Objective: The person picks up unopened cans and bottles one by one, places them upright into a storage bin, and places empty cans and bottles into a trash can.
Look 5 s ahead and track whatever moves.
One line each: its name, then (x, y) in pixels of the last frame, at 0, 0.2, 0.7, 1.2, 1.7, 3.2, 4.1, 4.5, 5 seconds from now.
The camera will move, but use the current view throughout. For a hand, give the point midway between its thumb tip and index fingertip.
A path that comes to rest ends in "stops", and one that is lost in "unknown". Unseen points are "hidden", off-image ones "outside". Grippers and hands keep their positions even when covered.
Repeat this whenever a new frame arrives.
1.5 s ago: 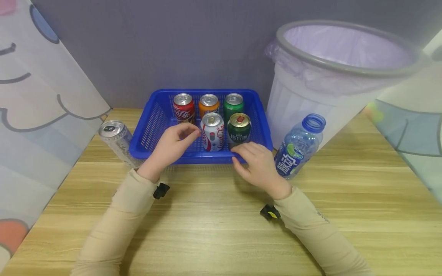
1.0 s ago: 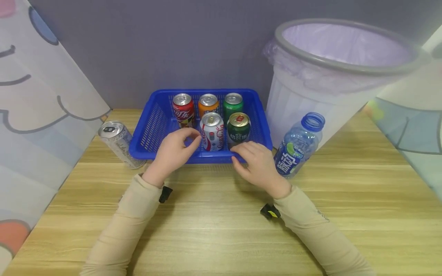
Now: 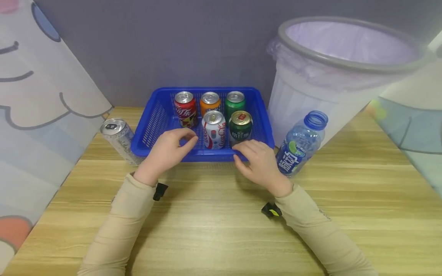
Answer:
left hand: (194, 138) (183, 131) (147, 115) (104, 106) (102, 108) (118, 125) (123, 132) (121, 131) (117, 126)

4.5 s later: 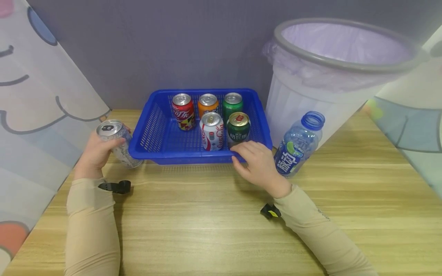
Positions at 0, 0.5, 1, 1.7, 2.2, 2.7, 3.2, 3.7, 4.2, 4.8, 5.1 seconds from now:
tall silver patterned can: (120, 143) (117, 140) (108, 131) (95, 124) (98, 124) (103, 124) (123, 124) (140, 127) (151, 130) stops
left hand: (118, 133) (114, 128) (103, 118) (85, 108) (87, 107) (95, 106) (117, 108) (135, 112) (148, 117) (150, 120) (153, 123)

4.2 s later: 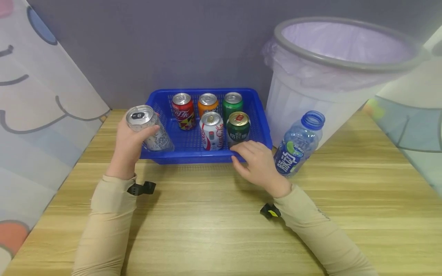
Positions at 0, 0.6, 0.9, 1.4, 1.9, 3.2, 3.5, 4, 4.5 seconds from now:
tall silver patterned can: (151, 130) (152, 131) (153, 131) (153, 130) (169, 130) (180, 128) stops
left hand: (148, 117) (150, 120) (153, 123) (154, 121) (165, 115) (178, 116) (180, 114) (177, 112) (175, 113)

